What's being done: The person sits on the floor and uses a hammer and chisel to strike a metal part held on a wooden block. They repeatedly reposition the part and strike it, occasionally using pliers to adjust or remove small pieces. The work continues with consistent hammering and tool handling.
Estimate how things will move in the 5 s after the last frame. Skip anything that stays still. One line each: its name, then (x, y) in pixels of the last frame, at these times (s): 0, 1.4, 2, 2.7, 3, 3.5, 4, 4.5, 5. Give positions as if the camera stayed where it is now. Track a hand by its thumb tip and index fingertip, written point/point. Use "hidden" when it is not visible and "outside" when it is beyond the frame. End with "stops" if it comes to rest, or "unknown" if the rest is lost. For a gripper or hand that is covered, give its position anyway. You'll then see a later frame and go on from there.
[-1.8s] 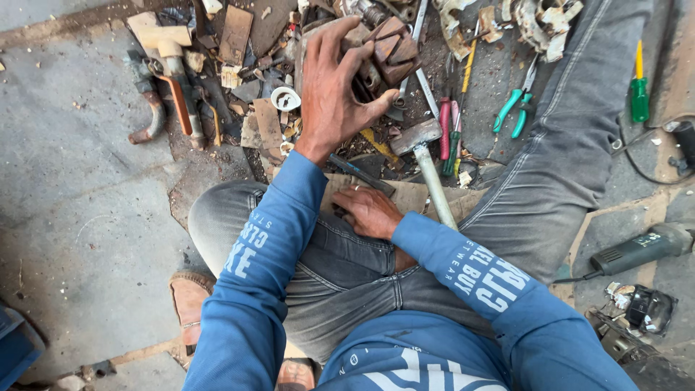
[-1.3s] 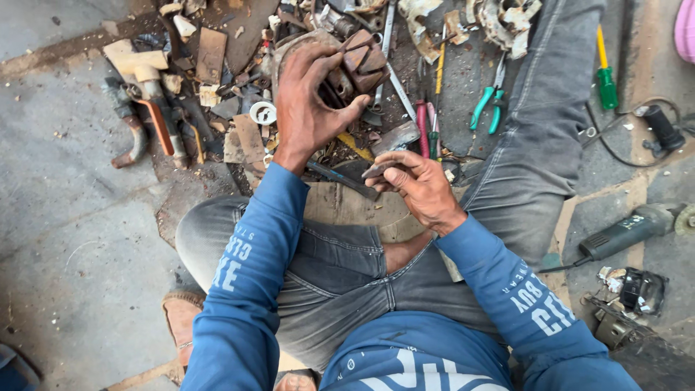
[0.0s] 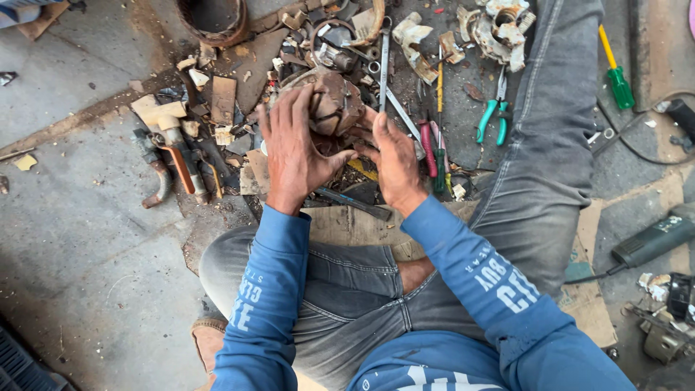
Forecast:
rusty slotted metal rotor: (331, 106) (258, 151) (259, 142) (255, 120) (290, 106) (321, 101) (332, 106) stops
metal-handled hammer: hidden (414, 206) (404, 202) (409, 202) (419, 202) (431, 205) (420, 206) (513, 81) (458, 70)
left hand: (354, 158)/(308, 86) (204, 159)/(263, 102) (231, 128)/(264, 110) (215, 124)/(253, 92) (324, 116)/(274, 91) (352, 122)/(299, 79) (356, 136)/(316, 76) (358, 129)/(317, 73) (348, 137)/(309, 66)
right hand: (382, 116)/(356, 110) (416, 155)/(405, 148) (392, 166)/(383, 158) (397, 168)/(391, 155) (410, 168)/(403, 155) (430, 177)/(431, 162) (407, 206)/(410, 209) (502, 136)/(482, 105) (474, 115)/(455, 108)

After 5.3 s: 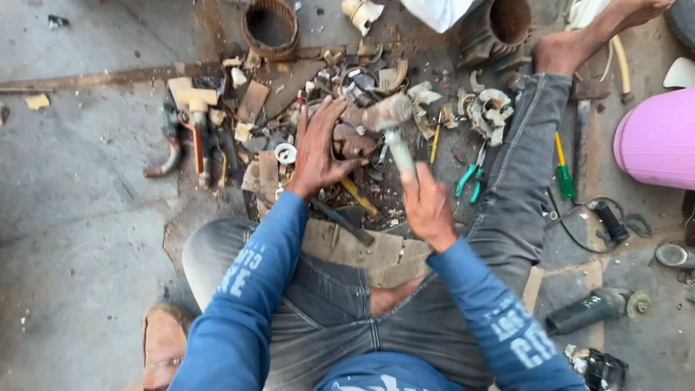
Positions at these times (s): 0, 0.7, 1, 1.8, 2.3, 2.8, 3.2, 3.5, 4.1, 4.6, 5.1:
metal-handled hammer: (402, 154) (441, 162) (644, 153) (404, 167) (636, 185) (450, 200) (456, 215) (466, 216) (467, 213) (455, 218) (448, 218)
red-handled pliers: (418, 179) (418, 179) (418, 179) (418, 179) (418, 179) (418, 179) (418, 179) (418, 179) (423, 178) (340, 218) (331, 199)
left hand: (367, 163)/(344, 98) (360, 165)/(336, 107) (363, 174)/(335, 105) (366, 169)/(335, 101) (367, 166)/(336, 101) (364, 162)/(333, 101) (371, 210)/(355, 200) (420, 214)/(402, 208) (436, 188)/(420, 190) (354, 238)/(351, 225) (351, 212)/(341, 208)
right hand: (407, 171)/(409, 174) (451, 184)/(434, 184) (611, 202)/(569, 171) (410, 185)/(404, 192) (514, 216)/(507, 196) (460, 207)/(439, 220) (452, 215)/(447, 224) (461, 215)/(459, 220) (458, 215)/(457, 218) (446, 218)/(445, 220) (438, 215)/(439, 218)

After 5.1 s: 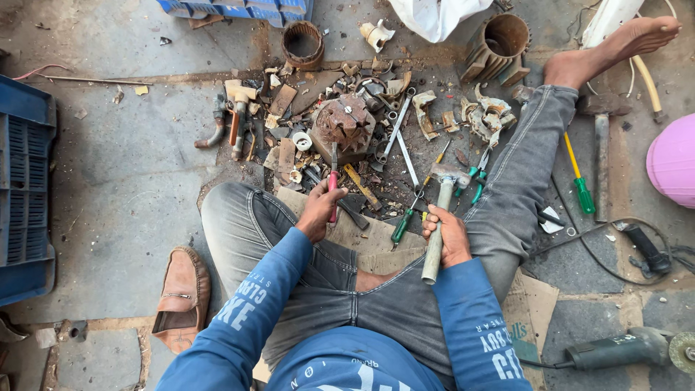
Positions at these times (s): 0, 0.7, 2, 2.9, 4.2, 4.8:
metal-handled hammer: (442, 211) (433, 212) (424, 206) (533, 127) (430, 122) (380, 153)
right hand: (432, 206)/(433, 211) (424, 208)/(423, 211) (410, 219)/(413, 222) (519, 130)/(492, 149) (441, 159)/(435, 183) (392, 179)/(388, 198)

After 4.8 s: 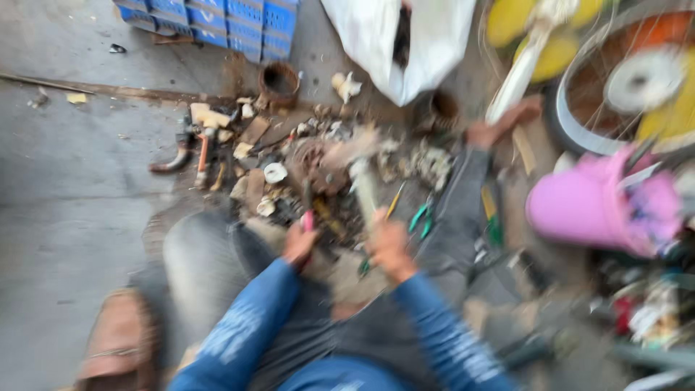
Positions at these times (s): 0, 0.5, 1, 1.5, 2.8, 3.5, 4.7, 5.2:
rusty slotted metal rotor: (329, 163) (329, 163) (329, 163) (328, 163) (312, 147) stops
metal-handled hammer: (365, 190) (385, 199) (370, 211) (368, 212) (346, 177) stops
red-handled pliers: (307, 215) (311, 221) (315, 224) (313, 222) (309, 210) (314, 211) (312, 204) (313, 201)
left hand: (324, 225)/(325, 216) (325, 238)/(311, 229) (324, 243)/(321, 228) (316, 239)/(328, 238) (320, 228)/(300, 214) (324, 227)/(303, 221) (318, 214)/(304, 199) (317, 213)/(292, 192)
right hand: (378, 214)/(368, 231) (397, 217)/(382, 236) (383, 227)/(368, 246) (379, 226)/(364, 246) (357, 189)/(349, 214) stops

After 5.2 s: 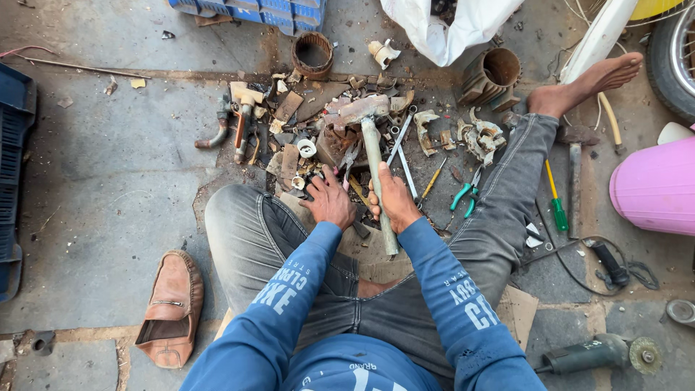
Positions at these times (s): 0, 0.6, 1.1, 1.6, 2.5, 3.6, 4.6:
metal-handled hammer: (374, 152) (374, 152) (374, 152) (374, 153) (375, 151) (373, 151) (392, 184)
red-handled pliers: (344, 174) (337, 173) (337, 175) (333, 183) (342, 180) (347, 179) (353, 173)
left hand: (349, 187)/(323, 165) (332, 193)/(329, 183) (326, 194)/(327, 180) (326, 194)/(332, 189) (345, 178)/(350, 188) (347, 181)/(364, 164) (352, 168)/(358, 177)
right hand: (384, 162)/(372, 188) (384, 163)/(373, 189) (385, 163)/(372, 190) (384, 162)/(373, 190) (385, 159)/(373, 185) (385, 160)/(371, 185) (361, 203)/(373, 211)

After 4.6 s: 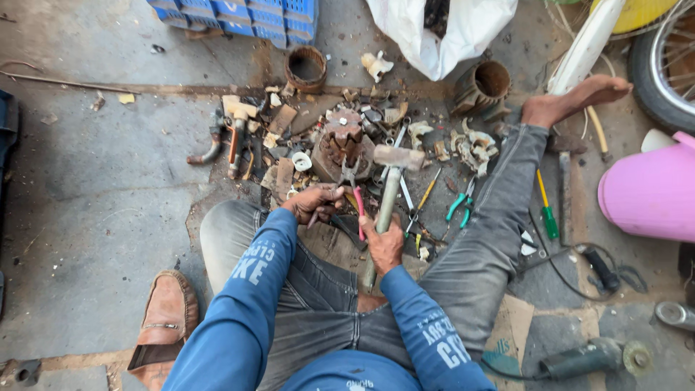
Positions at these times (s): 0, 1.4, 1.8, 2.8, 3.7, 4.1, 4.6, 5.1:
metal-handled hammer: (389, 198) (393, 215) (388, 218) (381, 171) (397, 182) (405, 175) (410, 181) (421, 165)
red-handled pliers: (350, 188) (341, 186) (330, 187) (326, 192) (332, 197) stops
left hand: (349, 183)/(354, 191) (341, 209)/(318, 185) (335, 200)/(313, 199) (322, 209)/(309, 193) (322, 215)/(313, 195) (321, 215)/(312, 199) (329, 201)/(313, 197) (324, 217)/(314, 201)
right hand: (359, 218)/(370, 225) (368, 232)/(375, 240) (365, 238)/(370, 245) (373, 205)/(393, 202) (399, 208)/(398, 224) (413, 201)/(407, 216) (416, 206)/(411, 221) (403, 189)/(411, 199)

